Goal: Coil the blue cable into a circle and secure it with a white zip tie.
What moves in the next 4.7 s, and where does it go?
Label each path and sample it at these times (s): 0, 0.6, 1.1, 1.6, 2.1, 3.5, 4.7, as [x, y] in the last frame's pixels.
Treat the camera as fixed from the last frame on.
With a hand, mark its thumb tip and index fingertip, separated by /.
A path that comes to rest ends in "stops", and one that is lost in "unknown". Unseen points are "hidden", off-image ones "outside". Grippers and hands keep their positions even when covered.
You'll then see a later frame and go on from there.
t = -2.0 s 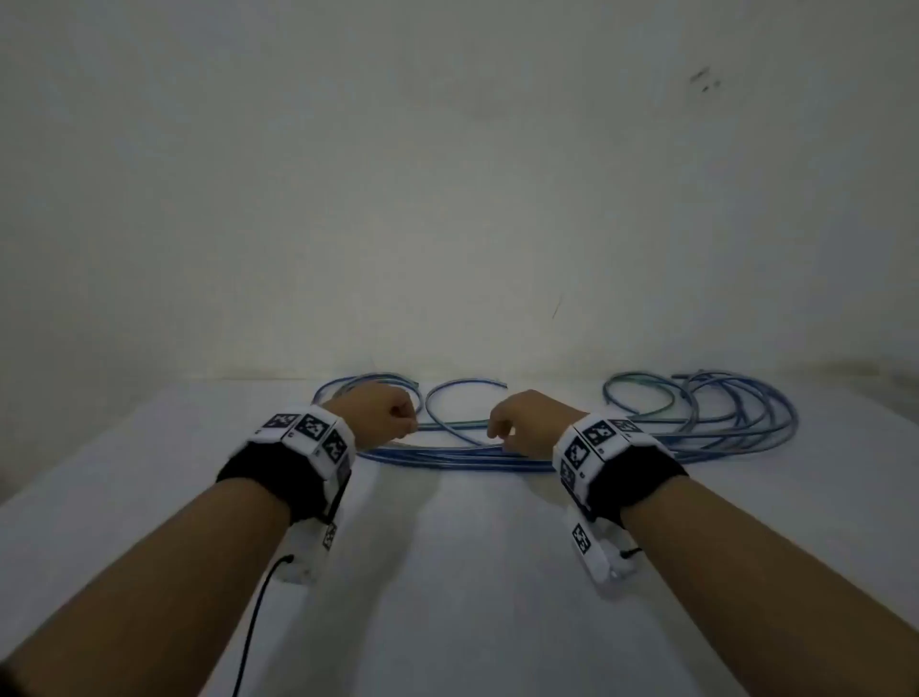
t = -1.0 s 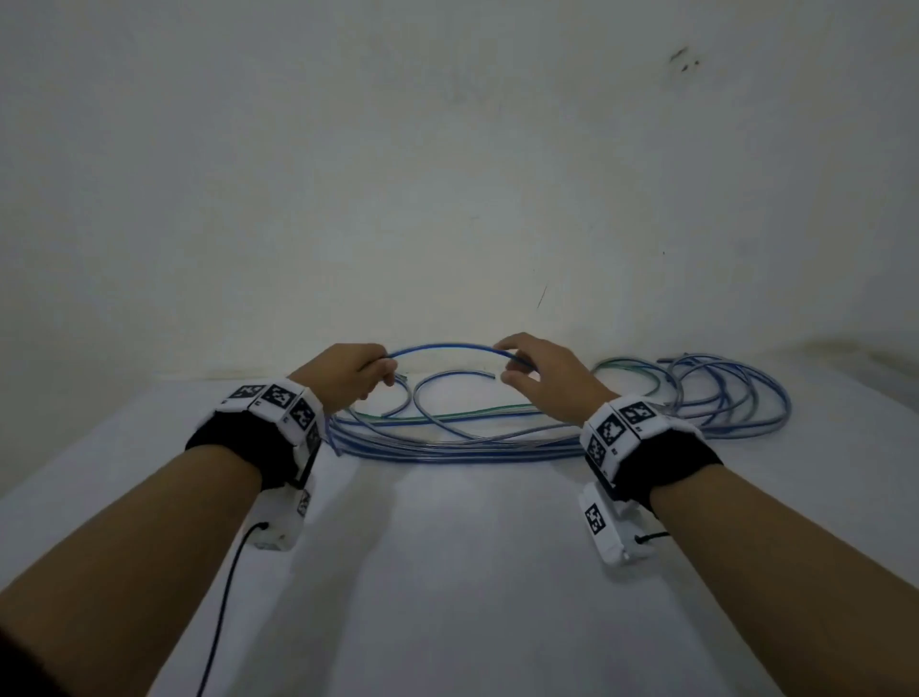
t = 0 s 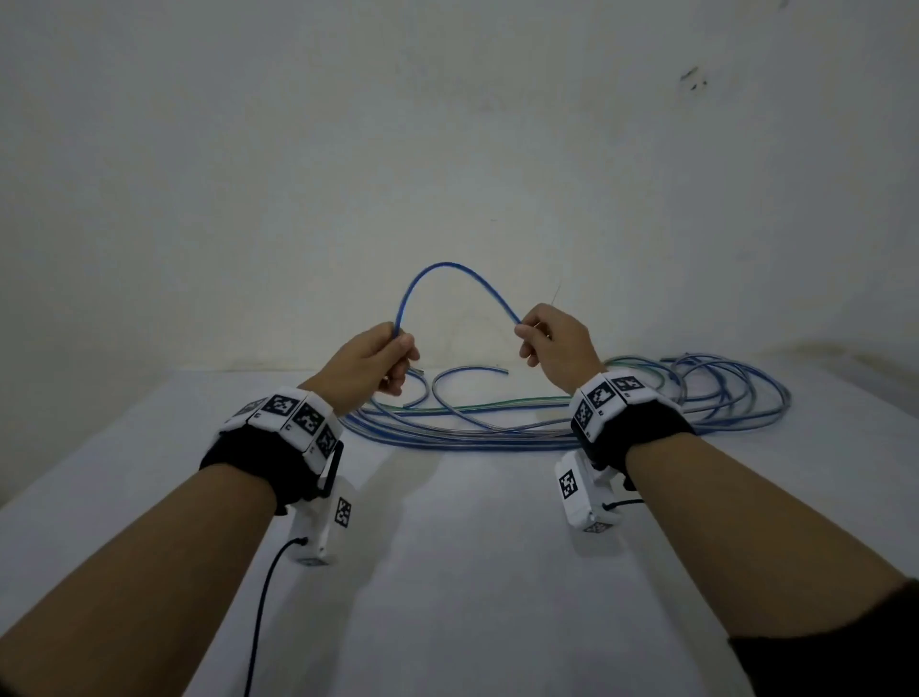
blue cable: [452, 264] [473, 372] [492, 377] [494, 373] [504, 355] [475, 339] [469, 322]
left hand: [407, 335]/[414, 357] [464, 327]/[474, 337] [463, 352]/[470, 379] [474, 351]/[455, 391] [460, 348]/[453, 393] [415, 342]/[414, 366] [403, 323]/[409, 341]
right hand: [524, 325]/[524, 334] [504, 388]/[487, 376] [529, 362]/[517, 363] [521, 359]/[521, 370] [559, 340]/[555, 349] [544, 350]/[542, 357] [570, 350]/[573, 353]

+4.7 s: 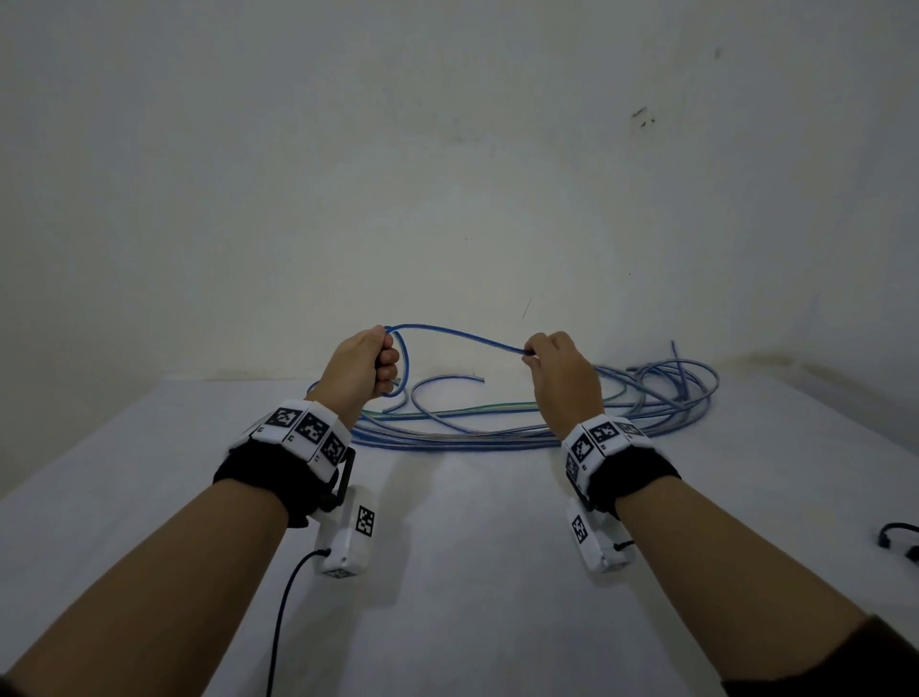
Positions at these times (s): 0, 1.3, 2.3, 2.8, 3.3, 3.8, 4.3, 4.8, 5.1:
blue cable: [438, 329] [429, 371] [455, 390] [459, 374] [434, 376] [426, 369] [400, 344] [390, 352] [402, 349]
left hand: [378, 330]/[382, 345] [409, 320]/[423, 334] [448, 370]/[447, 417] [448, 375]/[449, 414] [419, 352]/[412, 387] [402, 331]/[395, 374] [355, 308]/[372, 347] [350, 311]/[372, 351] [377, 312]/[393, 335]
right hand: [531, 355]/[534, 358] [498, 400]/[496, 404] [485, 373]/[483, 384] [508, 362]/[493, 367] [516, 353]/[524, 361] [514, 360]/[522, 376] [499, 364]/[511, 376] [526, 362]/[520, 364] [509, 395]/[488, 395]

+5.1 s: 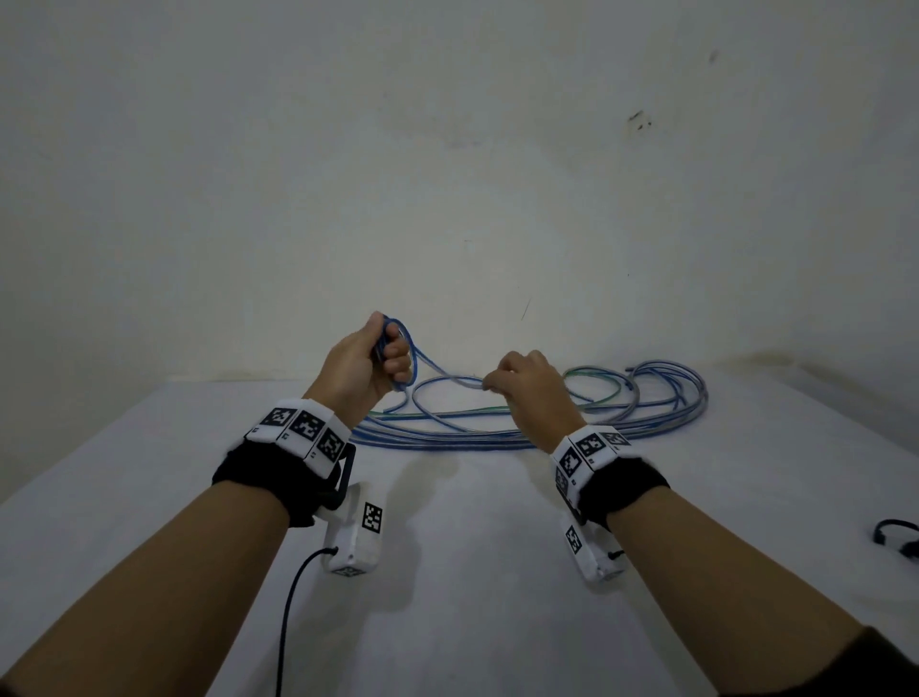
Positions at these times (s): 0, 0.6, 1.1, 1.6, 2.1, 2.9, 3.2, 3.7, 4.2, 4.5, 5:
blue cable: [402, 349] [415, 371] [434, 394] [423, 382] [418, 366] [433, 368] [449, 381] [470, 400] [500, 397] [555, 403] [701, 428]
left hand: [377, 313]/[393, 335] [429, 358]/[425, 380] [436, 365]/[436, 413] [411, 335]/[408, 375] [410, 334]/[423, 354] [419, 331]/[442, 350] [442, 339]/[448, 363] [466, 349]/[481, 379] [492, 340]/[508, 379] [546, 352]/[551, 386] [685, 384]/[689, 405]
right hand: [507, 394]/[487, 394] [458, 398]/[454, 394] [471, 374]/[478, 377] [495, 371]/[485, 374] [517, 384]/[516, 371] [453, 406]/[472, 416] [475, 369]/[476, 361] [476, 370]/[473, 363] [512, 364]/[506, 358] [566, 366]/[564, 360] [706, 385]/[707, 380]

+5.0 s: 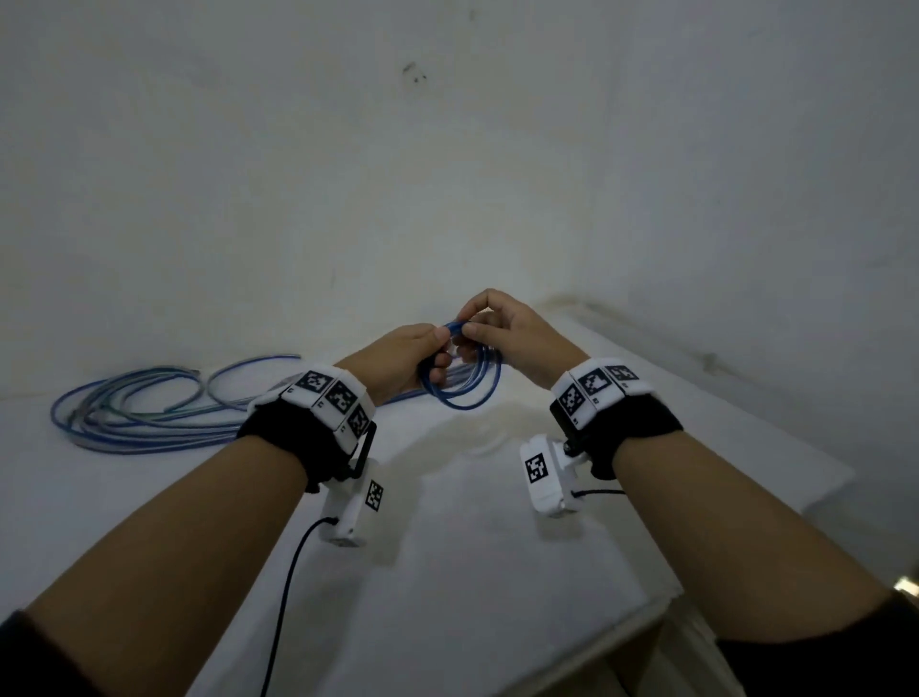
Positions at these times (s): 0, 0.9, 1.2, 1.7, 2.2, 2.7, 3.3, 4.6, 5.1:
blue cable: [462, 366] [562, 374] [554, 370] [487, 356] [328, 354] [222, 364] [235, 379] [254, 359] [248, 366]
white zip tie: hidden hidden [654, 389] [593, 315] [380, 341] [267, 345] [248, 318] [260, 340] [255, 342]
left hand: [447, 328]/[447, 347] [555, 339]/[553, 356] [548, 335]/[545, 352] [475, 320]/[475, 342] [309, 317]/[307, 344] [201, 328]/[203, 354] [209, 343]/[227, 361] [246, 319]/[246, 322] [240, 324]/[238, 329]
right hand: [465, 326]/[462, 322] [646, 412]/[647, 413] [661, 389]/[657, 403] [599, 320]/[588, 317] [403, 338]/[382, 331] [264, 339]/[261, 347] [243, 337]/[236, 332] [277, 314]/[283, 322] [269, 325]/[272, 334]

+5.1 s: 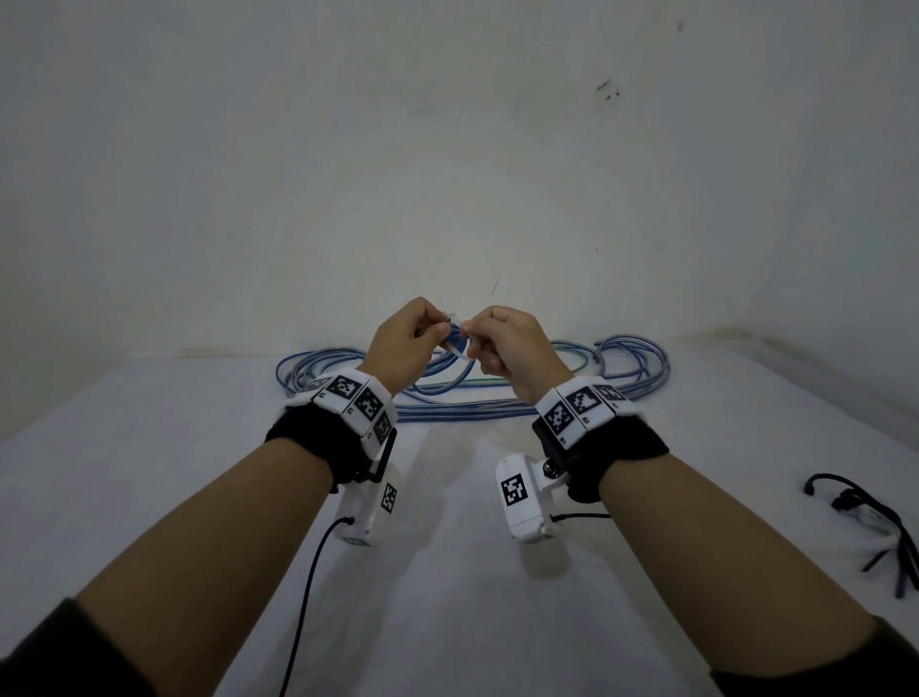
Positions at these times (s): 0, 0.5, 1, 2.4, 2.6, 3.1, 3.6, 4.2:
blue cable: [445, 359] [444, 364] [461, 371] [456, 414] [459, 416] [452, 409] [384, 370] [249, 374]
white zip tie: [454, 339] [458, 338] [477, 339] [473, 361] [477, 365] [470, 355] [380, 337] [242, 333]
left hand: [442, 322]/[444, 326] [442, 327]/[445, 329] [462, 341]/[463, 345] [460, 360]/[475, 366] [464, 369]/[475, 375] [455, 359]/[463, 366] [366, 334]/[387, 345] [223, 340]/[235, 341]
right hand: [467, 326]/[470, 334] [470, 333]/[476, 343] [480, 331]/[473, 331] [484, 342]/[486, 338] [487, 344]/[487, 338] [477, 331]/[475, 332] [381, 334]/[379, 352] [252, 347]/[245, 351]

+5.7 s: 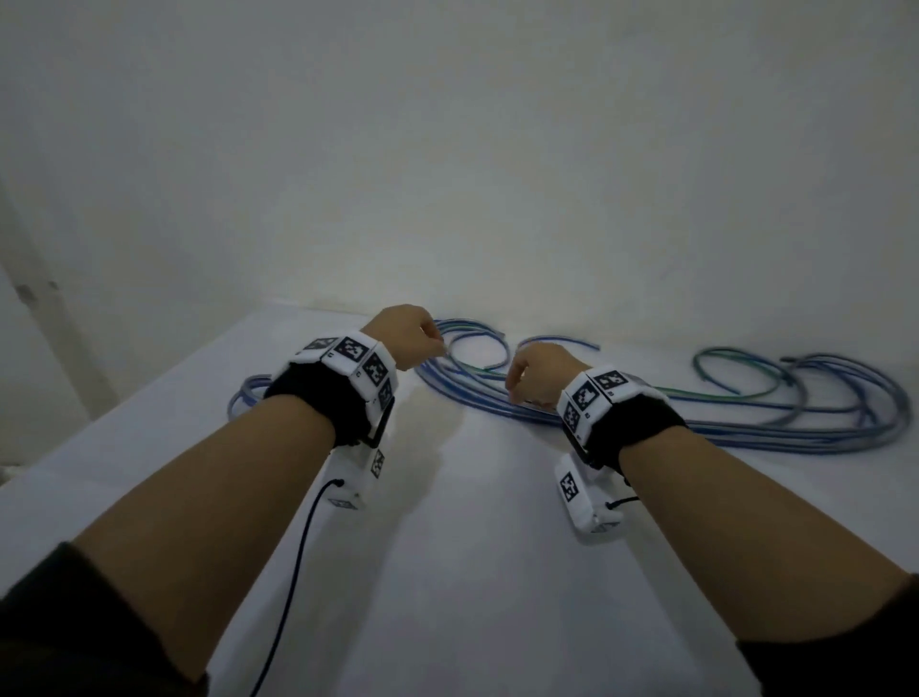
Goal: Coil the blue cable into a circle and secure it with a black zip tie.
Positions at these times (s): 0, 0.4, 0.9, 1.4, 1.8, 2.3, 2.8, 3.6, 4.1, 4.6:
blue cable: hidden [559, 384] [577, 364] [595, 288] [604, 294] [614, 271] [616, 302] [635, 243] [599, 301] [581, 331]
left hand: [447, 345]/[439, 350] [540, 394]/[541, 386] [533, 351]/[539, 356] [512, 330]/[515, 346] [556, 311]/[560, 328] [549, 293]/[558, 323] [598, 296]/[599, 329] [576, 313]/[593, 333] [572, 278]/[590, 261] [579, 322]/[583, 329]
right hand: [511, 396]/[514, 388] [588, 434]/[583, 422] [605, 380]/[603, 362] [658, 319]/[662, 301] [653, 301]/[639, 295] [690, 344]/[664, 309] [648, 300]/[629, 300] [696, 294]/[680, 290] [644, 351]/[616, 336] [593, 386]/[576, 372]

